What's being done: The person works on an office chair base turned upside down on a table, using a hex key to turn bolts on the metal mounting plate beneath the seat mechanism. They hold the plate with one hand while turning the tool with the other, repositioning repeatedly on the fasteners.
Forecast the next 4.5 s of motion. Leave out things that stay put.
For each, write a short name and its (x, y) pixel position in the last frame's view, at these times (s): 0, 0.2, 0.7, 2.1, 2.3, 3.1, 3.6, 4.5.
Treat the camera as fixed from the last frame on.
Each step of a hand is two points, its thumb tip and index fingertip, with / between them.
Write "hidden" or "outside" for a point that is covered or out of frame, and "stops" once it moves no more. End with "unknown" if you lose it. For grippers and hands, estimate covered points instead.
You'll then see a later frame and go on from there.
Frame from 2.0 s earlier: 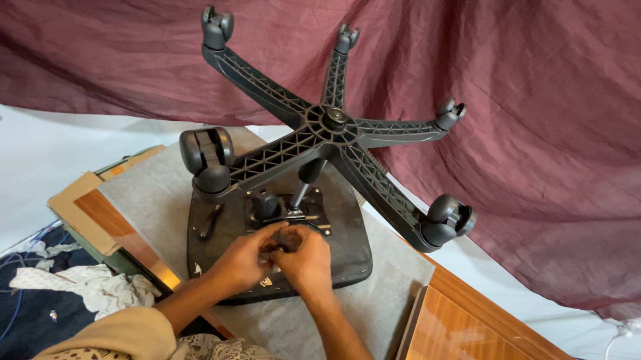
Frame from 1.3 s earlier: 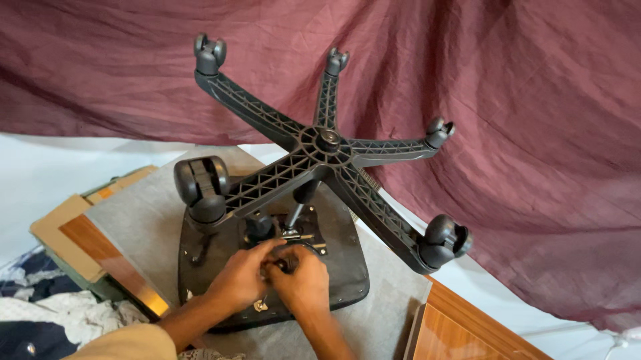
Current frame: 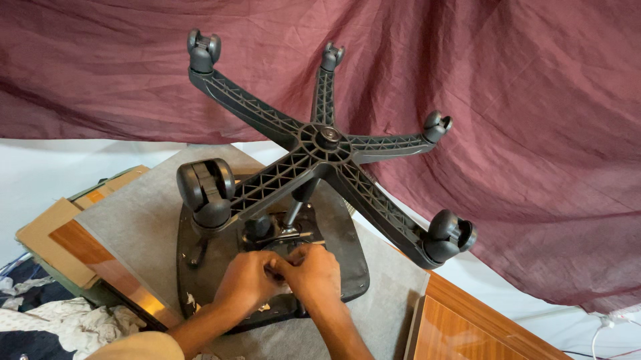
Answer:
left hand: (289, 285)/(281, 273) (285, 290)/(279, 274) (287, 289)/(284, 268) (288, 288)/(285, 263) (288, 286)/(286, 259) (287, 284)/(285, 259) (285, 273)/(290, 258) (291, 284)/(299, 248)
right hand: (273, 266)/(291, 262) (277, 274)/(292, 254) (272, 272)/(292, 269) (277, 270)/(287, 255) (283, 271)/(285, 253) (276, 275)/(278, 254) (280, 272)/(283, 255) (284, 273)/(284, 257)

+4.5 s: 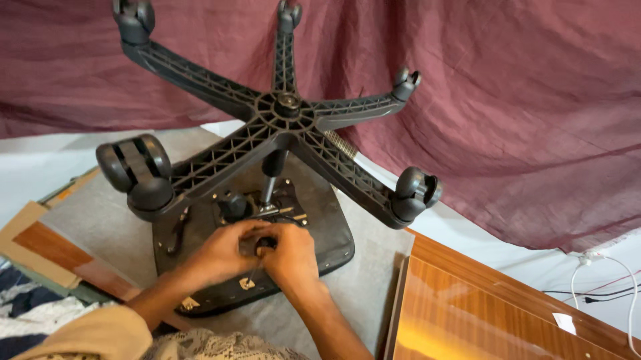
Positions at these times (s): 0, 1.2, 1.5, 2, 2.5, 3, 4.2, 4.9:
black-handled hex key tool: (265, 244) (258, 246) (256, 244) (255, 244) (252, 249) (248, 251) (256, 255) (257, 245)
left hand: (269, 260)/(274, 224) (255, 259)/(260, 235) (255, 266)/(255, 235) (255, 264)/(255, 211) (265, 266)/(258, 214) (258, 264)/(249, 237) (263, 270)/(265, 233) (253, 264)/(256, 228)
right hand: (260, 250)/(259, 234) (243, 246)/(268, 246) (244, 244)/(264, 248) (250, 248)/(245, 233) (246, 255)/(257, 233) (237, 250)/(259, 251) (246, 261)/(262, 253) (243, 246)/(262, 240)

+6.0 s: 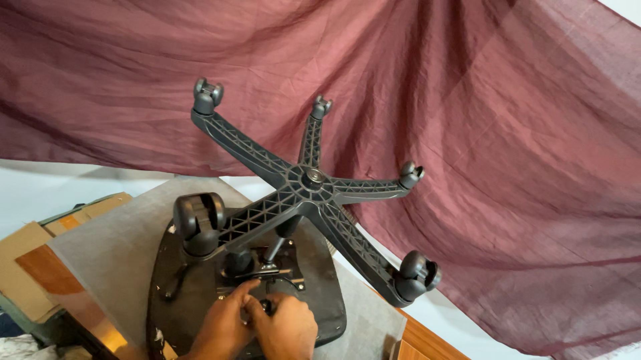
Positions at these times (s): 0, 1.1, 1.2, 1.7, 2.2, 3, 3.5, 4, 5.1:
black-handled hex key tool: (265, 306) (264, 302) (265, 303) (258, 304) (253, 298) (263, 308) (261, 305) (260, 311) (259, 303)
left hand: (256, 320)/(256, 282) (263, 325)/(262, 279) (262, 326)/(270, 279) (268, 326)/(273, 277) (261, 317)/(258, 298) (263, 330)/(270, 282) (265, 330)/(271, 279) (269, 335)/(277, 287) (256, 321)/(246, 306)
right hand: (248, 302)/(266, 307) (256, 307)/(262, 290) (255, 311)/(260, 291) (252, 306)/(261, 290) (250, 300)/(255, 292) (255, 313)/(265, 301) (255, 311)/(263, 299) (255, 315)/(272, 314) (248, 300)/(268, 302)

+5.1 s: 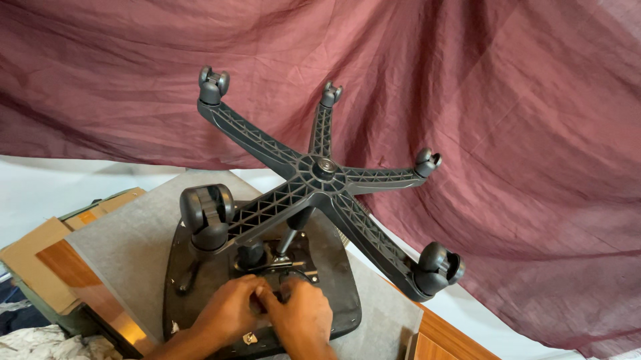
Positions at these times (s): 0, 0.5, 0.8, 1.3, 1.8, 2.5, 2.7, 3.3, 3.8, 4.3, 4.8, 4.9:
left hand: (270, 314)/(259, 299) (278, 313)/(286, 294) (282, 321)/(289, 291) (270, 312)/(275, 295) (278, 311)/(279, 271) (272, 323)/(273, 282) (276, 324)/(275, 282) (272, 313)/(279, 251) (276, 316)/(289, 268) (267, 337)/(287, 287) (266, 318)/(281, 259) (268, 327)/(290, 267)
right hand: (261, 293)/(281, 295) (270, 302)/(274, 294) (267, 303)/(275, 296) (264, 309)/(273, 299) (266, 295)/(275, 288) (260, 298)/(273, 290) (268, 295)/(273, 293) (277, 300)/(271, 289) (273, 293)/(286, 287) (266, 298)/(285, 308) (266, 306)/(269, 287) (264, 308)/(272, 295)

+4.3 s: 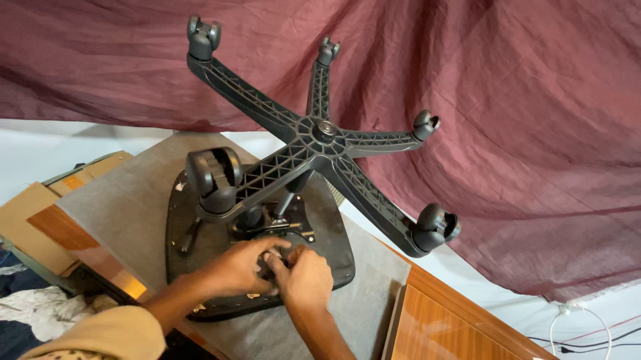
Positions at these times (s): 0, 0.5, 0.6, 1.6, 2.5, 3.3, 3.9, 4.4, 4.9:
black-handled hex key tool: (278, 259) (269, 259) (272, 262) (275, 257) (275, 267) (274, 274) (268, 256) (272, 263) (278, 265)
left hand: (271, 292)/(287, 247) (267, 275)/(279, 221) (270, 284)/(288, 229) (272, 272)/(284, 234) (262, 296)/(264, 276) (264, 290)/(265, 290) (277, 278)/(267, 240) (265, 284)/(277, 235) (278, 276)/(286, 233)
right hand: (268, 257)/(287, 266) (269, 265)/(271, 247) (267, 267)/(274, 254) (267, 254)/(282, 248) (268, 264)/(276, 256) (261, 273)/(272, 266) (248, 251)/(284, 270) (262, 268)/(272, 264) (264, 263)/(279, 258)

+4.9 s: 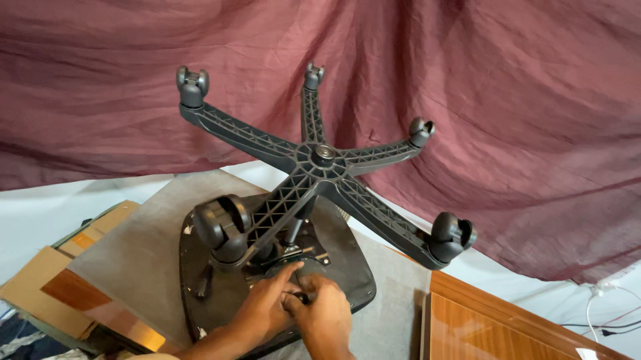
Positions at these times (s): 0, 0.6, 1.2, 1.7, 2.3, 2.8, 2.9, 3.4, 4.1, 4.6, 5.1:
left hand: (299, 308)/(301, 262) (286, 302)/(289, 259) (287, 298)/(288, 271) (286, 304)/(300, 268) (296, 313)/(302, 263) (289, 304)/(296, 256) (290, 304)/(290, 251) (285, 303)/(290, 251) (287, 310)/(287, 260) (283, 306)/(289, 263) (294, 302)/(292, 261)
right hand: (283, 298)/(297, 290) (286, 299)/(306, 290) (289, 300)/(300, 285) (288, 296)/(286, 283) (292, 305)/(296, 292) (290, 302)/(288, 288) (289, 299)/(289, 284) (287, 304)/(285, 284) (283, 305)/(292, 291) (286, 300)/(288, 285) (286, 299)/(305, 292)

